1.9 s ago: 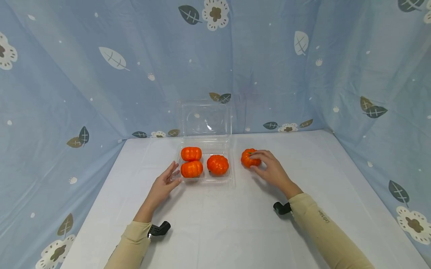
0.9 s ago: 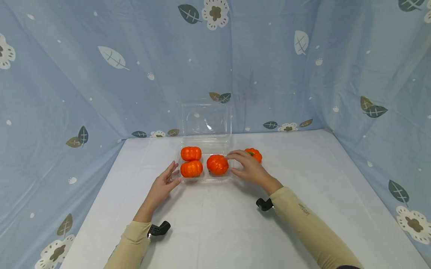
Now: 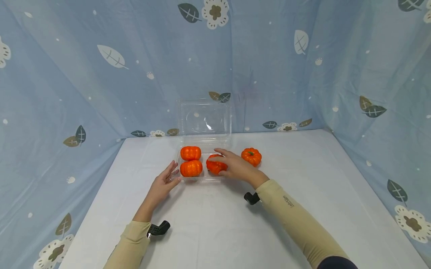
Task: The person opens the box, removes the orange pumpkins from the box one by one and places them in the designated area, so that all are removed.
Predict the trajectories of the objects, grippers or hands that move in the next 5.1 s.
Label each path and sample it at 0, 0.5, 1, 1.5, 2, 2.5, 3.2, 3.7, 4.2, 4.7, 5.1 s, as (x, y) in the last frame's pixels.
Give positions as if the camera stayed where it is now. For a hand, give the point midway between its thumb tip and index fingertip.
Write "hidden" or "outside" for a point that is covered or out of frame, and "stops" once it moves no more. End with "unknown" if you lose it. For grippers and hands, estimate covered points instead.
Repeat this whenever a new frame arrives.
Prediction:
small orange pumpkin: (217, 164) (217, 164) (215, 164) (214, 163) (214, 163) (214, 161) (217, 160) (221, 158) (225, 157) (230, 156) (236, 155)
right hand: (213, 168) (212, 169) (210, 168) (210, 167) (210, 167) (210, 163) (215, 161) (221, 159) (226, 159) (233, 158) (241, 156)

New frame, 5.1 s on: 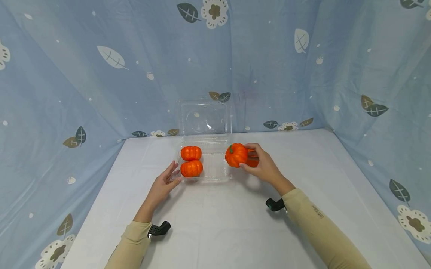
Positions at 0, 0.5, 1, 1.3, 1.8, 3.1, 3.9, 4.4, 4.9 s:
small orange pumpkin: (236, 155) (251, 156) (269, 155) (273, 156) (272, 155) (268, 156) stops
right hand: (241, 156) (256, 157) (274, 157) (279, 158) (278, 156) (275, 160) (276, 159) (274, 161) (262, 162)

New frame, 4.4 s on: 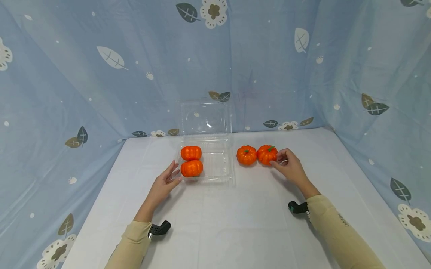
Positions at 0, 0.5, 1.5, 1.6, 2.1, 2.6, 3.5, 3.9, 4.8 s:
right hand: (274, 160) (262, 162) (227, 164) (224, 164) (210, 167) (199, 167) (188, 171) stops

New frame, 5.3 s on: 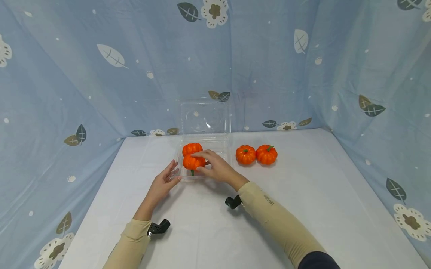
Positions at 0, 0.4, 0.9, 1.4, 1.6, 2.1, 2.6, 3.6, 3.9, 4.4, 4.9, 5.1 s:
small orange pumpkin: (194, 162) (197, 160) (200, 159) (205, 159) (208, 159) (215, 158) (222, 156) (241, 158) (245, 161) (247, 170) stops
small orange pumpkin: (193, 150) (191, 151) (192, 153) (194, 155) (196, 156) (203, 163) stops
right hand: (192, 164) (195, 160) (199, 157) (205, 157) (208, 156) (217, 155) (225, 154) (246, 155) (251, 158) (252, 165) (254, 167) (255, 169)

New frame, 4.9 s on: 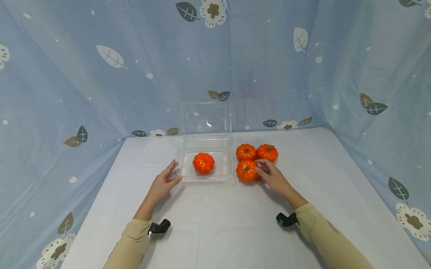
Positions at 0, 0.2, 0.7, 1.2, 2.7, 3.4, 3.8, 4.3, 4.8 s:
right hand: (254, 167) (255, 168) (255, 167) (254, 168) (253, 163) (241, 161) (231, 161) (216, 161) (209, 161)

